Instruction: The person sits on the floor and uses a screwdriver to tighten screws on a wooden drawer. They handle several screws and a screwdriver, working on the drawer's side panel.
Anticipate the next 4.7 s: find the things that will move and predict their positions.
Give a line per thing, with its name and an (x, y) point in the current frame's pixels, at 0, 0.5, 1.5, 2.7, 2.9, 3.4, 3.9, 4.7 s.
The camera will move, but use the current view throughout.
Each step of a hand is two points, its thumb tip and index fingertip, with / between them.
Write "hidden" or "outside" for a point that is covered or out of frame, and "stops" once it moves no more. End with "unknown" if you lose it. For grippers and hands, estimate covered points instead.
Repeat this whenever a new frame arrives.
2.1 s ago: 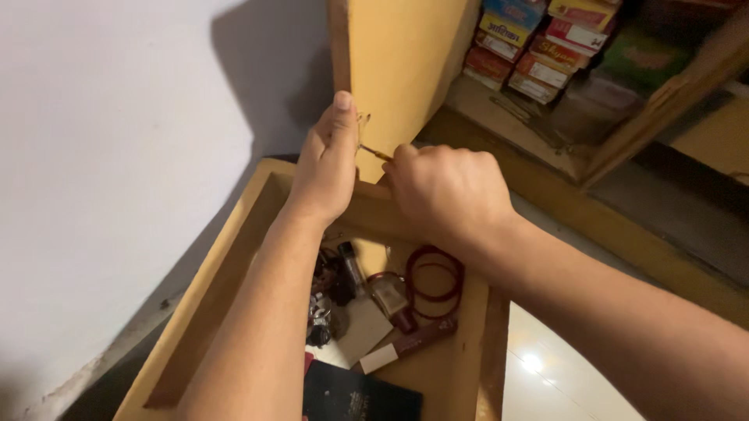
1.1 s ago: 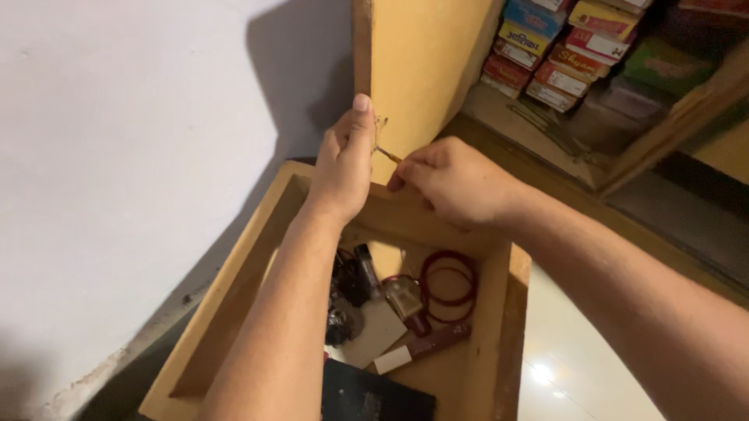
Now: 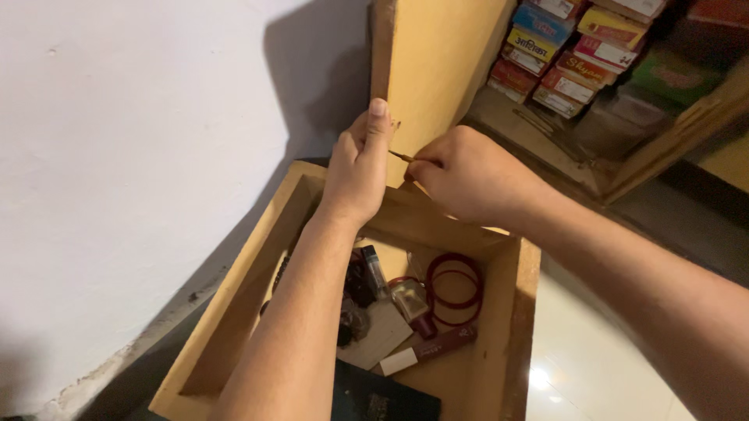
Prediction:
yellow-handled screwdriver: (407, 159) (396, 159) (395, 155) (406, 157) (415, 175) (398, 159) (425, 186) (407, 168)
left hand: (376, 100)/(392, 107) (368, 99)/(390, 114) (367, 94)/(390, 114) (368, 93)/(384, 132) (365, 95)/(392, 109) (364, 94)/(388, 120) (366, 96)/(394, 113) (367, 99)/(386, 131)
right hand: (416, 169)/(410, 181) (424, 185)/(427, 164) (409, 179)/(407, 170) (420, 161)/(425, 176) (421, 164)/(405, 183) (436, 191)/(422, 160) (419, 170)/(411, 174) (413, 189)/(411, 162)

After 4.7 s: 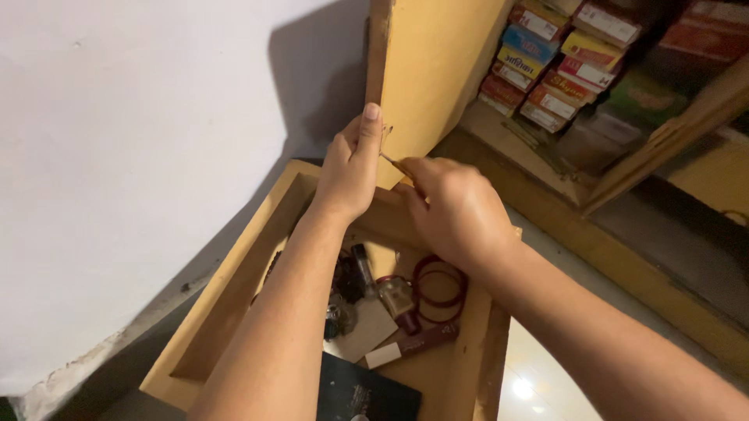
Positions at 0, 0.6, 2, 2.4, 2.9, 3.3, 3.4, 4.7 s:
left hand: (369, 105)/(384, 136) (371, 101)/(382, 119) (367, 104)/(379, 133) (369, 102)/(383, 139) (364, 104)/(382, 129) (363, 101)/(375, 143) (364, 102)/(375, 143) (363, 100)/(381, 136)
right hand: (408, 189)/(408, 164) (402, 183)/(416, 188) (399, 183)/(406, 169) (404, 174)/(392, 198) (410, 185)/(418, 169) (409, 181)/(393, 172) (409, 182)/(391, 175) (415, 164)/(405, 188)

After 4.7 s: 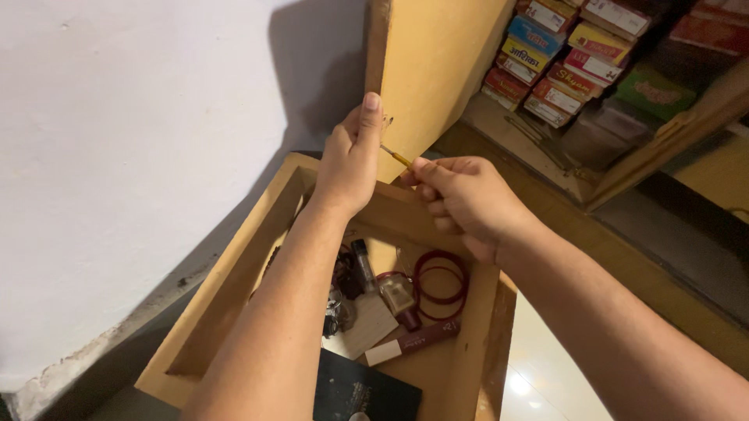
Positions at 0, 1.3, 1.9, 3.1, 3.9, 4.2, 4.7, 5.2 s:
yellow-handled screwdriver: (406, 164) (395, 153) (397, 161) (390, 149) (405, 166) (387, 156) (408, 172) (393, 158)
left hand: (369, 93)/(386, 131) (374, 94)/(388, 120) (373, 95)/(389, 117) (371, 97)/(388, 113) (373, 95)/(379, 140) (367, 94)/(387, 105) (371, 94)/(379, 139) (371, 96)/(385, 111)
right hand: (419, 161)/(409, 185) (407, 177)/(406, 148) (407, 169)/(392, 172) (410, 183)/(395, 150) (415, 171)/(402, 171) (424, 187)/(406, 151) (420, 168)/(398, 160) (410, 173)/(392, 143)

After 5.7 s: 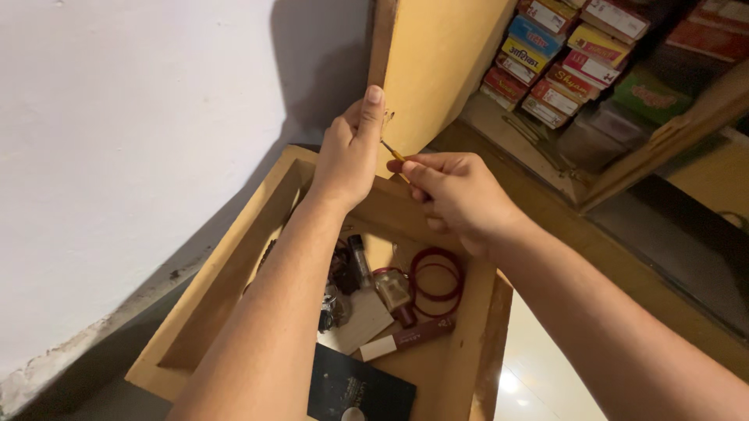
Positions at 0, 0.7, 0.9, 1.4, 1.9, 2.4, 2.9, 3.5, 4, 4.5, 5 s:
yellow-handled screwdriver: (400, 159) (410, 170) (398, 158) (404, 157) (395, 152) (399, 155) (396, 152) (402, 163) (385, 150) (402, 159) (408, 163)
left hand: (373, 88)/(385, 127) (365, 87)/(379, 125) (367, 88)/(380, 128) (369, 87)/(381, 128) (362, 85)/(380, 110) (370, 87)/(382, 128) (371, 90)/(384, 126) (371, 87)/(385, 125) (372, 90)/(384, 108) (369, 86)/(377, 133) (373, 89)/(381, 129)
right hand: (408, 166)/(391, 174) (413, 160)/(403, 165) (409, 163)/(392, 160) (399, 163)/(406, 157) (402, 171)/(399, 158) (408, 168)/(407, 169) (415, 170)/(413, 159) (410, 170)/(394, 156) (419, 185)/(401, 151) (416, 165)/(398, 171) (412, 170)/(407, 153)

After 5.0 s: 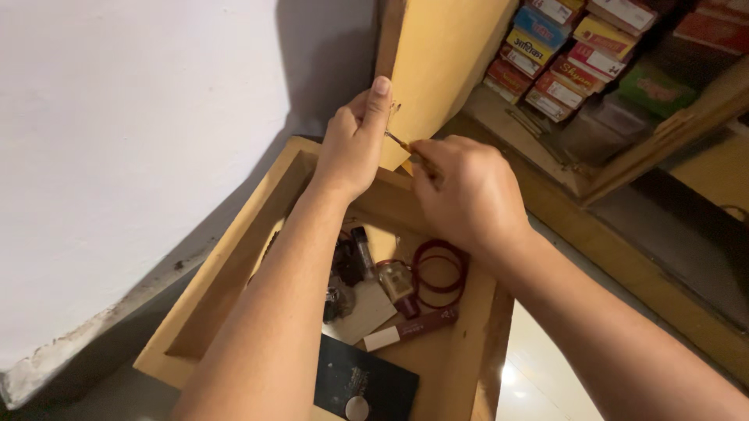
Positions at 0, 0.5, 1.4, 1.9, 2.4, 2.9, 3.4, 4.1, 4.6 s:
yellow-handled screwdriver: (417, 156) (407, 146) (405, 146) (399, 153) (414, 161) (412, 155) (412, 158) (415, 155) (417, 154)
left hand: (382, 79)/(388, 120) (383, 78)/(395, 97) (381, 77)/(391, 114) (384, 78)/(392, 112) (369, 70)/(377, 122) (367, 73)/(385, 119) (368, 75)/(393, 109) (380, 78)/(378, 132) (382, 75)/(376, 133)
right hand: (421, 163)/(416, 146) (420, 168)/(409, 147) (424, 173)/(417, 145) (412, 167)/(394, 143) (433, 166)/(423, 161) (428, 160)/(417, 154) (427, 162)/(415, 157) (424, 160)/(416, 157) (414, 163)/(418, 148)

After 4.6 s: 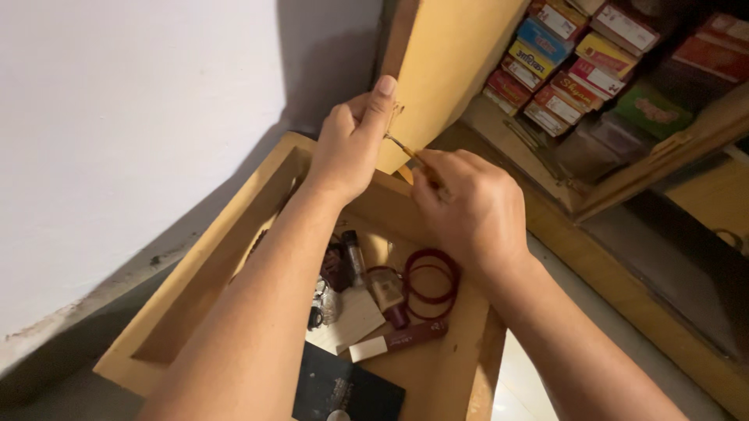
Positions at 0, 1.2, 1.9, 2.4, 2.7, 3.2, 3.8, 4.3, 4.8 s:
yellow-handled screwdriver: (419, 161) (419, 166) (425, 171) (419, 167) (428, 174) (424, 171) (428, 174) (440, 177) (425, 137)
left hand: (388, 77)/(378, 137) (388, 77)/(390, 132) (386, 78)/(381, 136) (390, 78)/(381, 137) (390, 79)/(386, 135) (386, 80)/(393, 129) (388, 84)/(387, 136) (390, 86)/(385, 140) (389, 81)/(398, 120)
right hand: (414, 171)/(420, 156) (420, 178)/(428, 172) (422, 177)/(427, 163) (416, 180)/(429, 164) (425, 180)/(441, 189) (424, 186)/(431, 166) (423, 178)/(432, 167) (436, 188)/(440, 170) (405, 139)/(395, 158)

